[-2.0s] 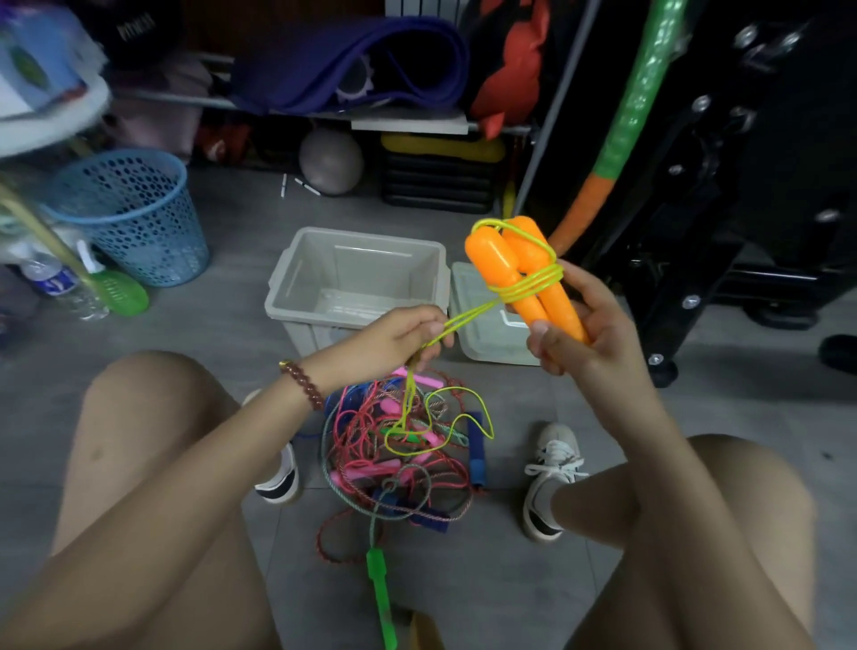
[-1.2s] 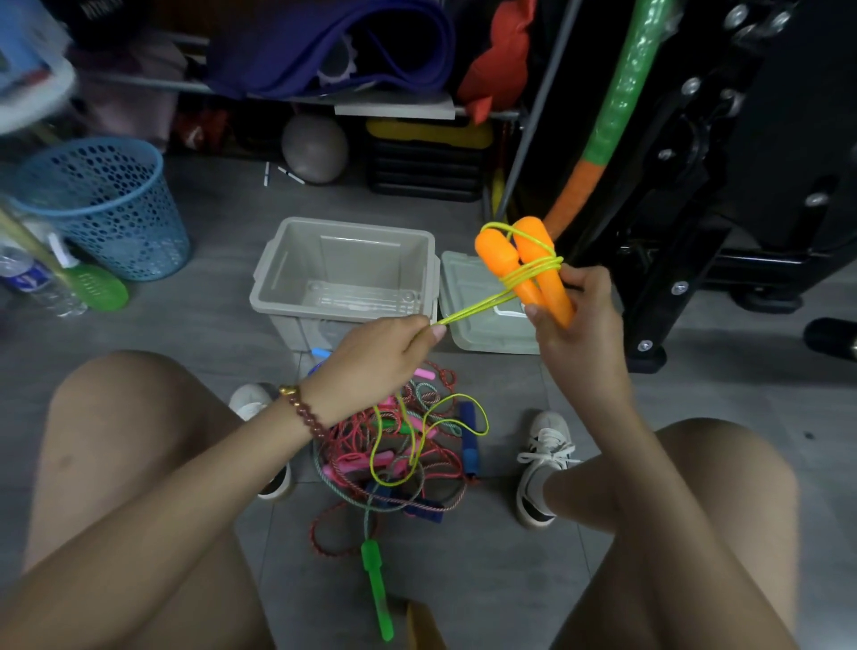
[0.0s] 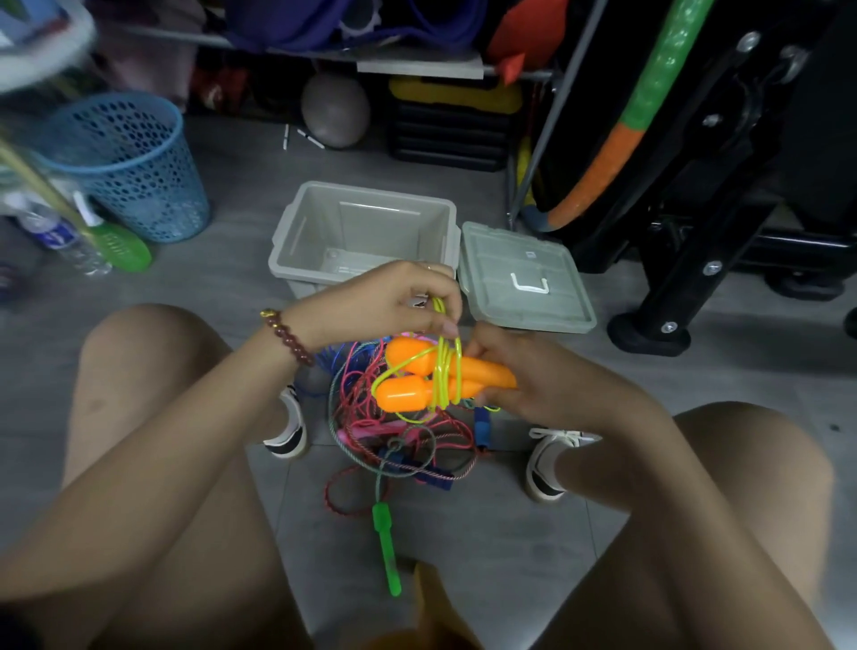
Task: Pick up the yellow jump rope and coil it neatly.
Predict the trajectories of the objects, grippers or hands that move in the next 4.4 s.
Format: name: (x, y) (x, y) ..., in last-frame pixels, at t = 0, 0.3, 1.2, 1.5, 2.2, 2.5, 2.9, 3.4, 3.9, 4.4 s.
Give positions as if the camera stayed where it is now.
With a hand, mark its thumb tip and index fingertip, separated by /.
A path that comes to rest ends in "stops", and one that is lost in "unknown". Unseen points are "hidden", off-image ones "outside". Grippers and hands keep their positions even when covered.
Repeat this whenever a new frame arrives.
yellow jump rope with orange handles: (443, 375) (442, 382) (559, 246) (497, 270) (541, 249) (561, 240) (437, 356) (444, 369) (523, 233) (620, 235)
left hand: (463, 333)/(456, 331) (471, 332)/(473, 331) (487, 315)/(438, 326) (493, 308)/(436, 305) (431, 279)/(414, 275) (451, 272)/(439, 301) (471, 282)/(436, 282) (442, 270)/(409, 264) (443, 266)/(431, 280) (442, 258)/(394, 291)
right hand: (469, 400)/(464, 362) (465, 411)/(461, 374) (562, 280)/(592, 260) (509, 299)/(523, 278) (543, 272)/(567, 251) (560, 272)/(586, 246) (457, 377)/(455, 341) (470, 392)/(475, 363) (533, 278)/(566, 252) (616, 262)/(650, 253)

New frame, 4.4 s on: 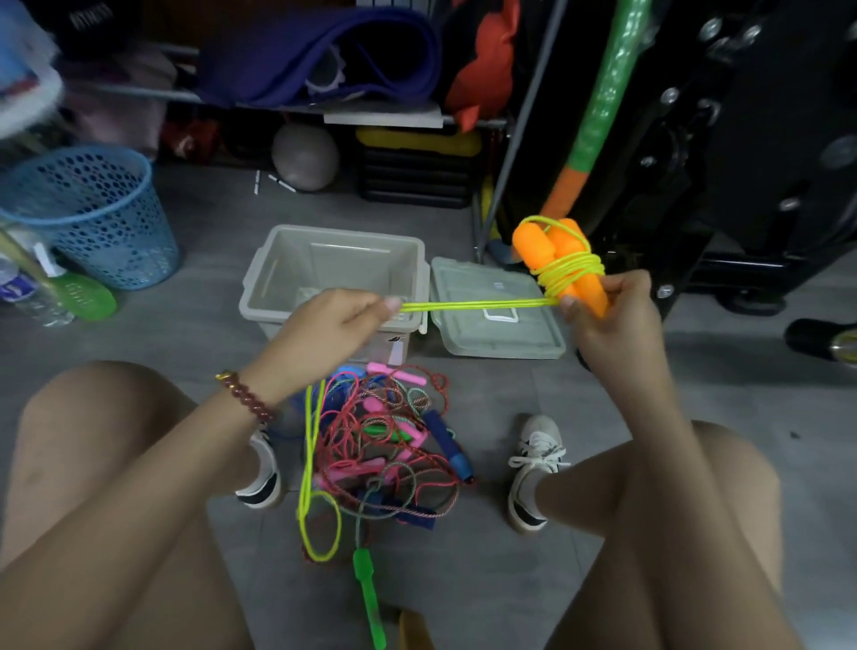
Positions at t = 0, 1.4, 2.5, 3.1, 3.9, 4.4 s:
yellow jump rope with orange handles: (565, 271) (378, 409) (504, 277) (436, 309) (375, 435) (561, 251)
left hand: (403, 299)/(360, 332) (379, 282)/(337, 299) (434, 327)/(409, 367) (441, 343)/(402, 354) (416, 396)/(392, 389) (398, 334)/(410, 341)
right hand: (567, 295)/(595, 285) (410, 436)/(422, 399) (503, 301)/(521, 293) (449, 340)/(461, 319) (403, 454)/(403, 424) (559, 285)/(575, 280)

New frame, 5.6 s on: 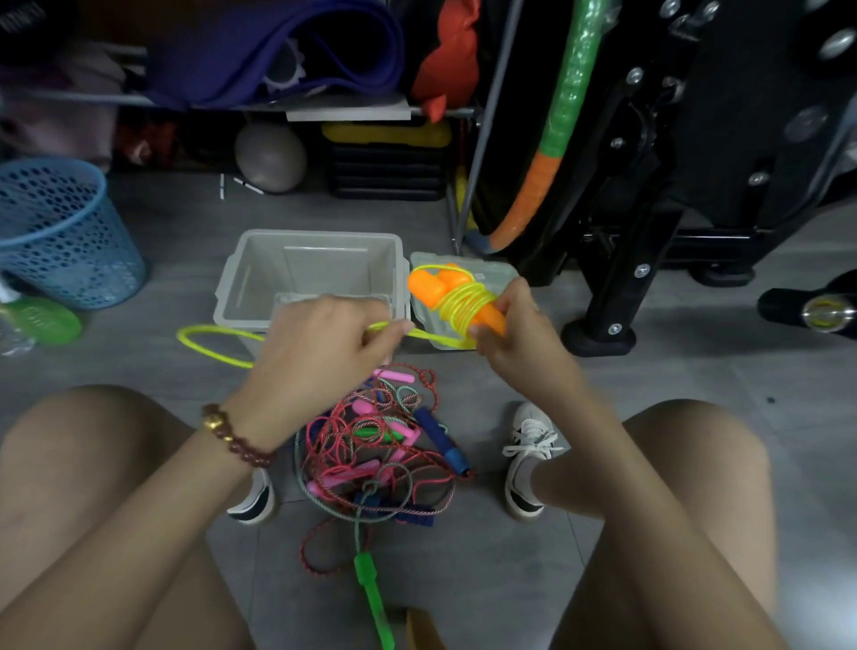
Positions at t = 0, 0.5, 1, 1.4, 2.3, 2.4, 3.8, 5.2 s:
yellow jump rope with orange handles: (463, 304) (489, 269) (478, 278) (388, 369) (420, 324) (436, 298) (475, 287) (440, 309)
left hand: (414, 322)/(362, 352) (320, 255)/(278, 304) (411, 321)/(351, 333) (399, 320)/(355, 322) (339, 314)/(334, 333) (339, 321)/(341, 334) (432, 336)/(395, 347) (408, 345)/(426, 298)
right hand: (476, 323)/(502, 310) (504, 292)/(496, 305) (488, 303)/(512, 301) (409, 391)/(428, 362) (436, 364)/(472, 342) (447, 339)/(487, 330) (494, 314)/(516, 305) (445, 354)/(450, 334)

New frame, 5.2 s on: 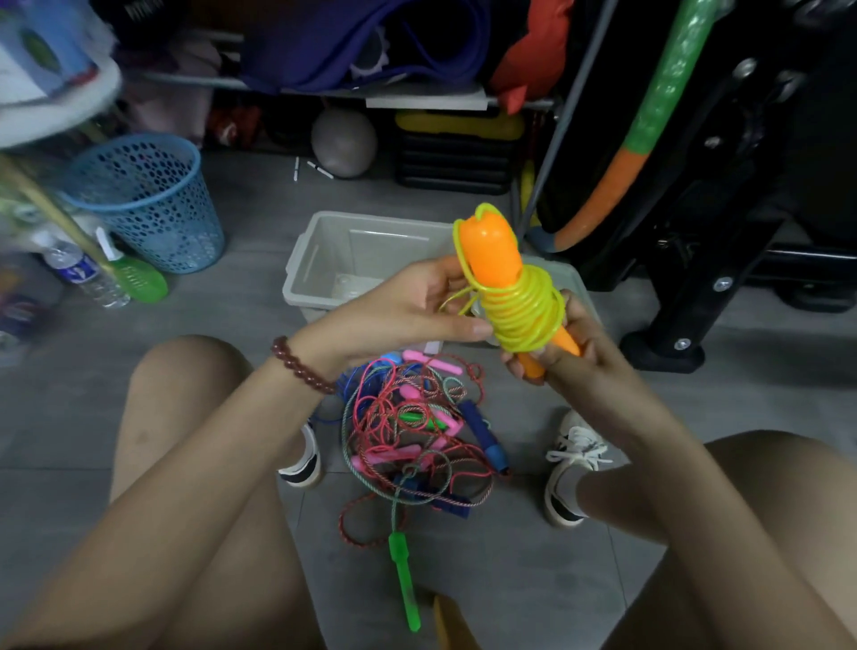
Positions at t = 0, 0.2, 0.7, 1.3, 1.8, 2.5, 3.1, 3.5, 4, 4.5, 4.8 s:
yellow jump rope with orange handles: (516, 299) (511, 283) (501, 270) (502, 265) (489, 284) (498, 274) (509, 270) (512, 280) (509, 300) (507, 323) (495, 323)
left hand: (480, 332)/(503, 287) (497, 312)/(510, 283) (497, 287)/(503, 289) (468, 269)/(452, 294) (475, 297)/(445, 324) (483, 293)/(475, 274) (486, 284)/(478, 283) (478, 286)/(478, 280) (482, 300)/(479, 298) (485, 320)/(494, 300) (481, 315)/(489, 290)
right hand: (518, 345)/(520, 326) (519, 321)/(547, 319) (508, 314)/(537, 318) (512, 306)/(542, 301) (501, 312)/(520, 291) (495, 310)/(492, 281) (501, 292)/(511, 274) (492, 291)/(546, 243) (495, 304)/(501, 298) (498, 321)/(495, 310) (496, 309)/(484, 307)

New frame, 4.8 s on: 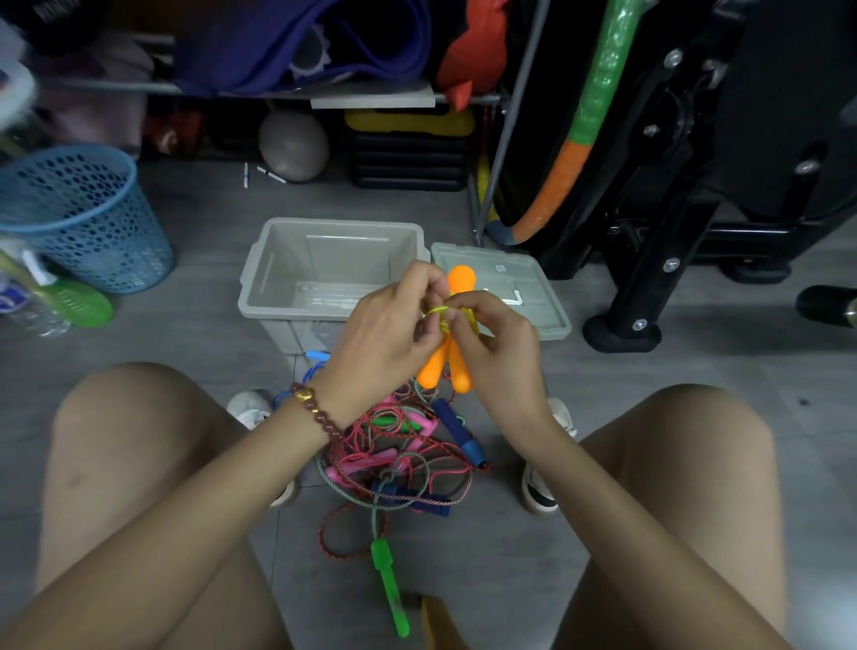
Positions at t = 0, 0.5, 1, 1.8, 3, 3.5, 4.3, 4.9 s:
yellow jump rope with orange handles: (451, 323) (451, 316) (454, 309) (463, 313) (472, 289) (460, 275) (438, 275) (457, 292)
left hand: (437, 315)/(441, 290) (443, 314)/(440, 284) (436, 298)/(441, 297) (446, 296)/(459, 292) (468, 284)/(469, 274) (467, 278)/(471, 251) (446, 281)/(452, 248) (460, 294)/(474, 268)
right hand: (451, 308)/(439, 307) (456, 303)/(447, 301) (449, 303)/(446, 296) (469, 296)/(467, 299) (485, 273)/(483, 280) (481, 270)/(477, 271) (447, 302)/(454, 285) (465, 296)/(486, 296)

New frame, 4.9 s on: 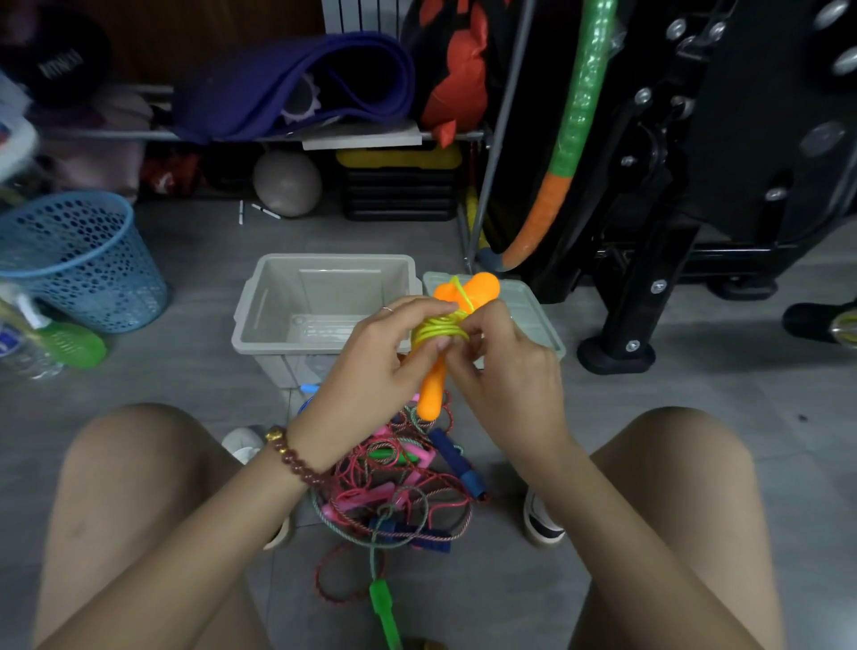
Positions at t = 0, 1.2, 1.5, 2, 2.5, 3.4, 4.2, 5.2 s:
yellow jump rope with orange handles: (443, 330) (468, 317) (457, 330) (432, 325) (425, 309) (424, 368) (429, 377) (441, 312)
left hand: (446, 332)/(459, 305) (443, 317)/(469, 300) (445, 333)/(449, 283) (441, 310)/(442, 295) (416, 295)/(430, 269) (417, 329)/(430, 317) (406, 332)/(430, 348) (424, 306)/(437, 318)
right hand: (451, 334)/(472, 332) (488, 310)/(481, 309) (485, 318)/(474, 322) (460, 337)/(454, 321) (451, 324)/(450, 324) (447, 369)/(443, 335) (438, 356)/(441, 352) (405, 358)/(415, 301)

